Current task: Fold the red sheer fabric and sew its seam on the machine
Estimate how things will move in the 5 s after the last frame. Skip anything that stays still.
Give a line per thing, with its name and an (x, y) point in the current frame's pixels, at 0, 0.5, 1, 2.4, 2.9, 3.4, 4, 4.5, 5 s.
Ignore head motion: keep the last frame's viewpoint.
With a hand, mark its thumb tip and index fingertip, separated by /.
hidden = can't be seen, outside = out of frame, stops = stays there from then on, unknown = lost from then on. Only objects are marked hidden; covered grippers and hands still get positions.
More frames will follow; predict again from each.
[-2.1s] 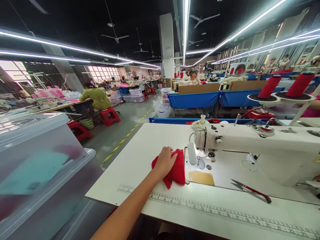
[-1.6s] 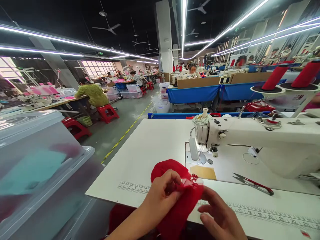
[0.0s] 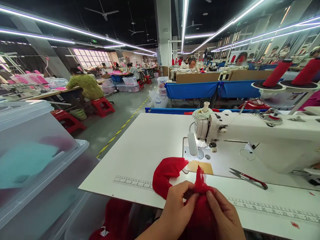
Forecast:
red sheer lace-trimmed fabric: (201, 210) (194, 196) (191, 197) (196, 191) (191, 209) (202, 207) (210, 204) (209, 203) (196, 202)
left hand: (202, 193)/(204, 195) (183, 174)/(184, 178) (179, 170)/(180, 174) (206, 218)/(198, 180) (188, 183)/(195, 184) (168, 163)/(168, 157) (164, 158)/(166, 164) (163, 155)/(163, 159) (185, 178)/(186, 180)
right hand: (205, 191)/(200, 189) (213, 186)/(210, 181) (217, 182)/(214, 177) unknown

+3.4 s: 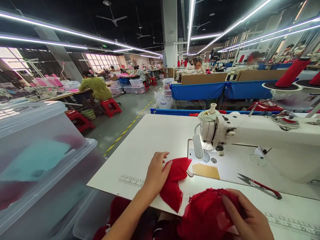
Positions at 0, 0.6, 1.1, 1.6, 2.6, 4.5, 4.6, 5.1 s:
red sheer lace-trimmed fabric: (207, 213) (216, 209) (213, 208) (200, 206) (208, 196) (197, 191) (196, 185) (184, 188)
plain red sheer fabric piece: (174, 180) (172, 180) (168, 178) hidden hidden hidden hidden hidden
left hand: (172, 164)/(173, 158) (169, 160)/(170, 166) (167, 157)/(167, 161) (190, 181)/(191, 184) (193, 186)/(197, 187) (194, 185)/(198, 187) (192, 174)/(193, 182) (186, 163)/(186, 170)
right hand: (225, 193)/(221, 193) (240, 188)/(236, 188) (235, 190)/(233, 188) (205, 184)/(199, 184) (219, 184)/(225, 167) unknown

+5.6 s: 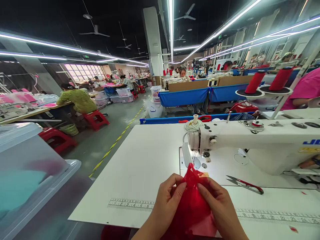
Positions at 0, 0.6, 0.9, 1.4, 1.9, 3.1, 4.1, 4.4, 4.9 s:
red sheer lace-trimmed fabric: (193, 205) (200, 208) (197, 213) (196, 215) (194, 212) (196, 209) (195, 205) (194, 206) (205, 198)
left hand: (186, 181)/(184, 190) (184, 185)/(188, 187) (186, 188)/(191, 194) (184, 186)/(185, 190) (182, 201)/(186, 205) (193, 176)/(194, 184) (191, 170)/(188, 166) (189, 170)/(187, 172) (187, 168)/(190, 168)
right hand: (199, 183)/(194, 181) (209, 193)/(201, 192) (196, 201)/(190, 188) (208, 185)/(203, 183) (214, 215)/(199, 185) (207, 186)/(201, 186) (206, 182)/(197, 175) (202, 185)/(193, 182) (211, 179)/(203, 182)

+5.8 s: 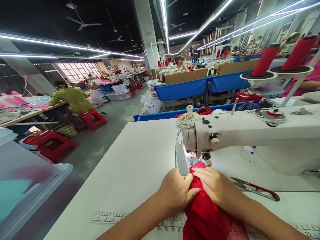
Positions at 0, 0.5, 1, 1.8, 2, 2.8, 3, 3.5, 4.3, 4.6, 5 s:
red sheer lace-trimmed fabric: (207, 210) (205, 204) (203, 202) (203, 202) (203, 202) (203, 202) (204, 203) (205, 205) (203, 199) stops
left hand: (199, 188)/(189, 186) (205, 203)/(194, 179) (203, 202)/(195, 176) (203, 203)/(192, 178) (203, 201)/(194, 174) (203, 201)/(192, 176) (203, 201)/(192, 176) (204, 201)/(192, 175) (203, 197)/(193, 175) stops
right hand: (205, 181)/(191, 178) (206, 180)/(192, 175) (207, 180)/(193, 173) (206, 178)/(194, 173) (207, 178)/(194, 172) (208, 177)/(196, 174) (207, 177)/(196, 173) (207, 177)/(195, 173) (210, 176)/(195, 171) (208, 176)/(195, 170) (210, 177)/(196, 173)

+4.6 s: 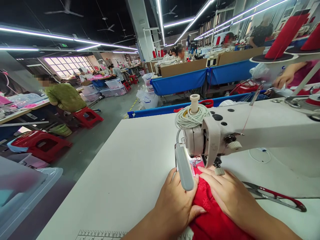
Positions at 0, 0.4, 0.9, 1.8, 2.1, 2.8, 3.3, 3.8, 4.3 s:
left hand: (213, 215)/(198, 181) (214, 216)/(198, 180) (212, 213)/(198, 179) (210, 212)/(197, 177) (208, 211)/(198, 177) (210, 210)/(198, 185) (212, 223)/(199, 180) (211, 223)/(200, 179) (208, 213)/(198, 177)
right hand: (217, 183)/(200, 175) (218, 184)/(201, 178) (217, 184)/(200, 177) (216, 184)/(201, 177) (216, 183)/(200, 177) (219, 184)/(201, 182) (216, 185)/(201, 181) (218, 185)/(201, 180) (218, 180)/(200, 175)

